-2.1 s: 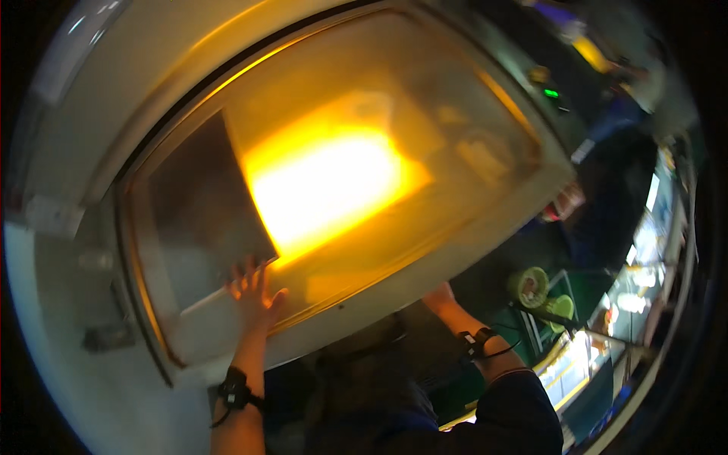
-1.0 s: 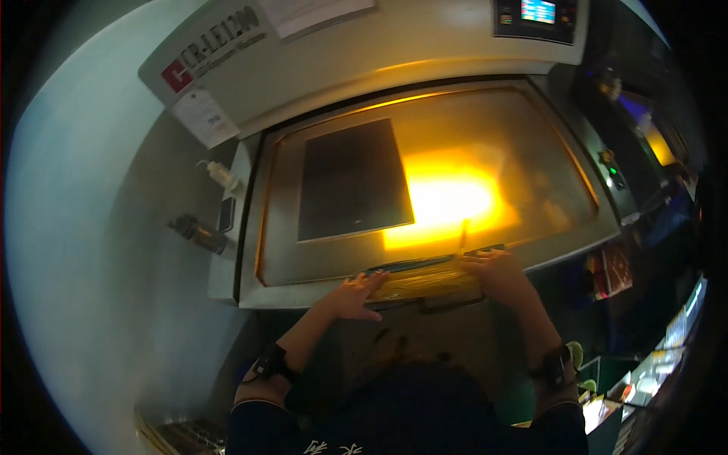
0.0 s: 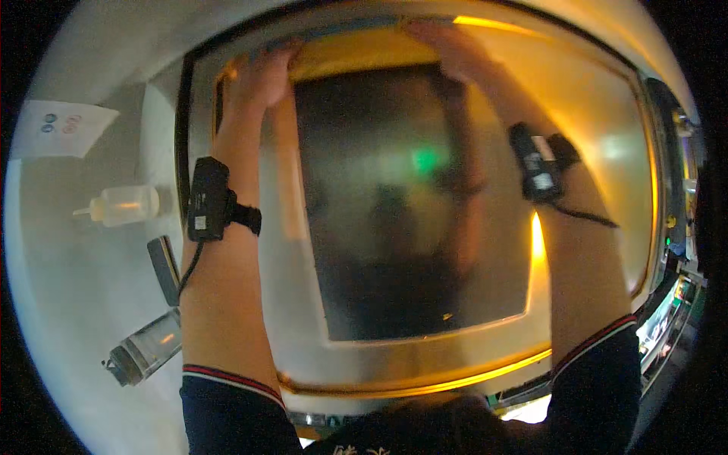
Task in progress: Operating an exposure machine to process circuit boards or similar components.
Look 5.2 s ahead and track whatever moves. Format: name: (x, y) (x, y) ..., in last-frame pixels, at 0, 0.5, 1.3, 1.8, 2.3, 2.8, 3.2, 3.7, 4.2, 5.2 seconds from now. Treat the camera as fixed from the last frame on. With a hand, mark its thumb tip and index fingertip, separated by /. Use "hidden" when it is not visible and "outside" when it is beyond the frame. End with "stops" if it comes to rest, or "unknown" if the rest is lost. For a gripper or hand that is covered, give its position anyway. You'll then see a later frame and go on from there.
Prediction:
yellow squeegee with blue edge: (350, 48) (466, 416) (538, 128) (534, 137) (524, 331) (550, 339) (470, 377) (425, 106) (516, 69) (525, 327)
left hand: (271, 96)/(282, 66) (351, 356)/(371, 326) (380, 119)/(402, 81) (371, 129)/(392, 92) (440, 366)/(459, 329) (444, 360)/(467, 319) (370, 382)/(389, 350) (297, 147)/(312, 108) (388, 83)/(400, 57) (432, 397)/(413, 381)
right hand: (434, 63)/(395, 41) (489, 329)/(476, 316) (525, 111)/(498, 83) (518, 118)/(496, 93) (583, 270)/(585, 252) (640, 221)/(645, 216) (555, 308)/(565, 285) (541, 338)/(549, 310) (542, 331)/(555, 305) (551, 268)/(542, 256)

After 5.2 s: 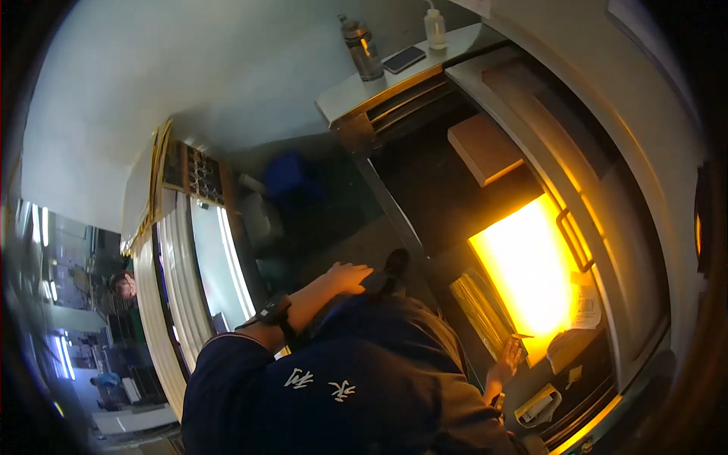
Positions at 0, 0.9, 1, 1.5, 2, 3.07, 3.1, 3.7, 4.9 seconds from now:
yellow squeegee with blue edge: (482, 313) (459, 290) (459, 290) hidden hidden hidden hidden hidden hidden
metal-framed exposure tray with clear hinged lid: hidden (544, 227) (534, 227) (525, 248) (532, 402) stops
left hand: (365, 292)/(373, 270) (385, 209)/(400, 202) (368, 220)/(384, 218) (357, 233)/(368, 235) (355, 280)/(368, 284) (425, 294)/(441, 299) (426, 295)/(442, 301) (431, 321)/(433, 327) (428, 320)/(433, 319)
right hand: (503, 360)/(512, 338) (452, 308)/(476, 309) (439, 316)/(462, 318) (415, 323)/(435, 324) (323, 325)/(333, 330) (341, 183)/(341, 187) (342, 184)/(341, 185) (366, 172)/(368, 171) (339, 193)/(344, 190)

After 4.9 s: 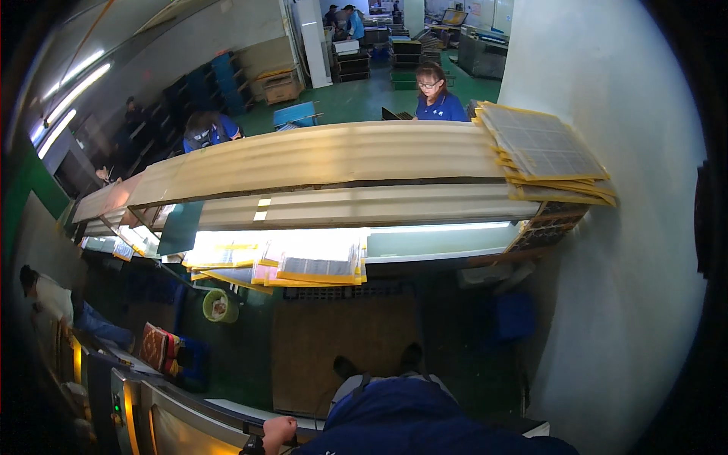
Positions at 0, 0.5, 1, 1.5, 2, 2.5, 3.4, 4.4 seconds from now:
metal-framed exposure tray with clear hinged lid: (193, 438) (193, 438) (193, 438) (193, 438) (193, 438) (193, 438) (193, 438) outside
left hand: (293, 423)/(294, 423) (296, 423)/(295, 423) (300, 423)/(301, 424) (299, 427)/(299, 431) (291, 391)/(293, 391) (329, 387)/(327, 389) (292, 441)/(296, 434) outside
right hand: (457, 403)/(458, 406) (463, 390)/(463, 394) (478, 385)/(479, 388) (415, 329)/(417, 328) (359, 311)/(359, 309) (325, 316)/(323, 317) (365, 312)/(365, 311) (368, 315)/(362, 315)

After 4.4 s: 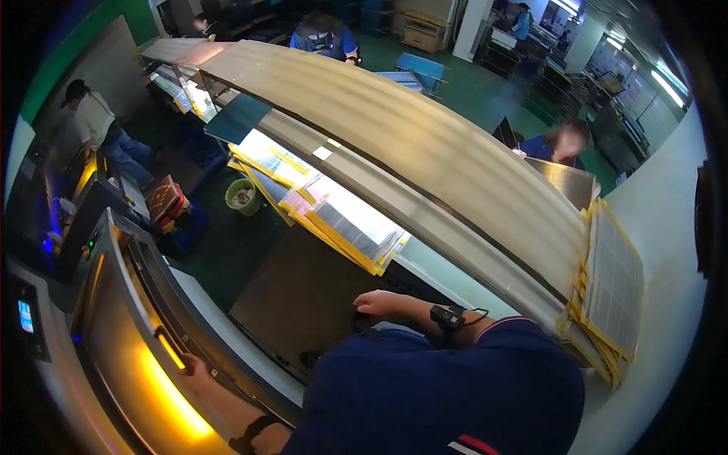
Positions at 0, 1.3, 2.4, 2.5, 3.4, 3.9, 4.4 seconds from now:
dark rectangular circuit board: hidden (281, 189) (235, 439) (233, 439) outside stops
metal-framed exposure tray with clear hinged lid: (142, 370) (107, 450) outside outside (184, 407) (186, 402) (196, 419)
right hand: (360, 311)/(355, 306) (326, 224)/(317, 220) (193, 391)/(175, 382) (170, 381)/(148, 372) (226, 338)/(217, 331) (239, 324)/(231, 320) (193, 294)/(193, 294)

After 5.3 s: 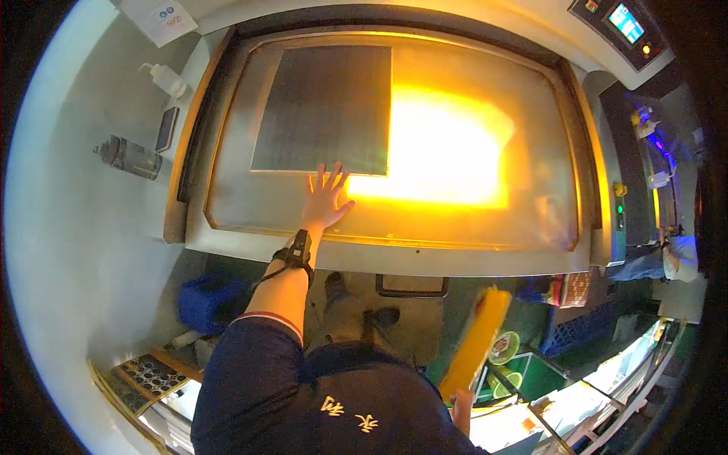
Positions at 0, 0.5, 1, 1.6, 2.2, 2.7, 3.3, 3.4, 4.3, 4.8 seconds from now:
yellow squeegee with blue edge: (475, 345) (400, 268) (311, 140) (316, 127) (368, 91) (364, 91) (379, 229) (394, 227) (317, 231) (347, 65)
right hand: (455, 390)/(459, 382) (470, 297)/(457, 273) (361, 144)/(351, 123) (376, 132)/(360, 112) (417, 92)/(401, 76) (415, 95)/(397, 77) (514, 199)/(518, 189) (570, 214)/(579, 208) (470, 295)/(489, 275) (451, 300)/(475, 285)

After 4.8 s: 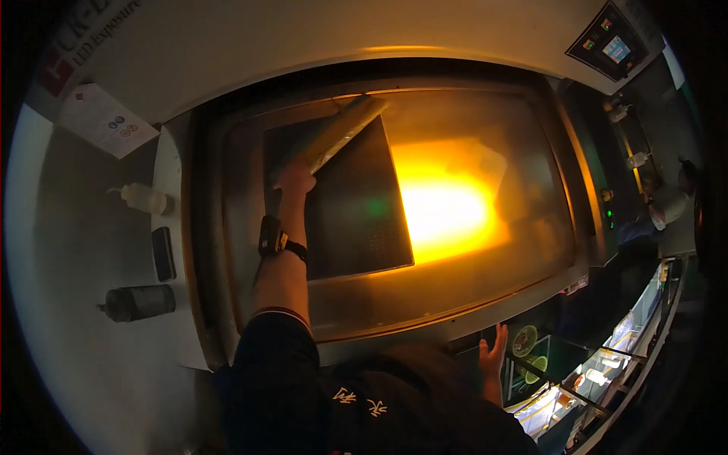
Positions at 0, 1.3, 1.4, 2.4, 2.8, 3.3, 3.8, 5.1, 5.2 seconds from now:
yellow squeegee with blue edge: (333, 139) (440, 275) (440, 275) (449, 280) stops
dark rectangular circuit board: hidden hidden hidden outside outside outside (346, 296) outside outside
metal-framed exposure tray with clear hinged lid: hidden (406, 73) (406, 73) (387, 178) (356, 278) outside (540, 415) stops
left hand: (309, 180)/(298, 159) (389, 392)/(370, 380) (389, 394)/(371, 381) (284, 386)/(277, 369) (254, 405)/(242, 358) (147, 430)/(131, 360) (336, 336)/(308, 298) (378, 416)/(393, 402) (381, 420)/(395, 408)
right hand: (482, 341)/(500, 324) (487, 275)/(475, 262) (485, 275)/(474, 261) (429, 305)/(448, 298) (475, 370)/(500, 366) (391, 285)/(401, 259) (431, 250)/(457, 245) outside outside

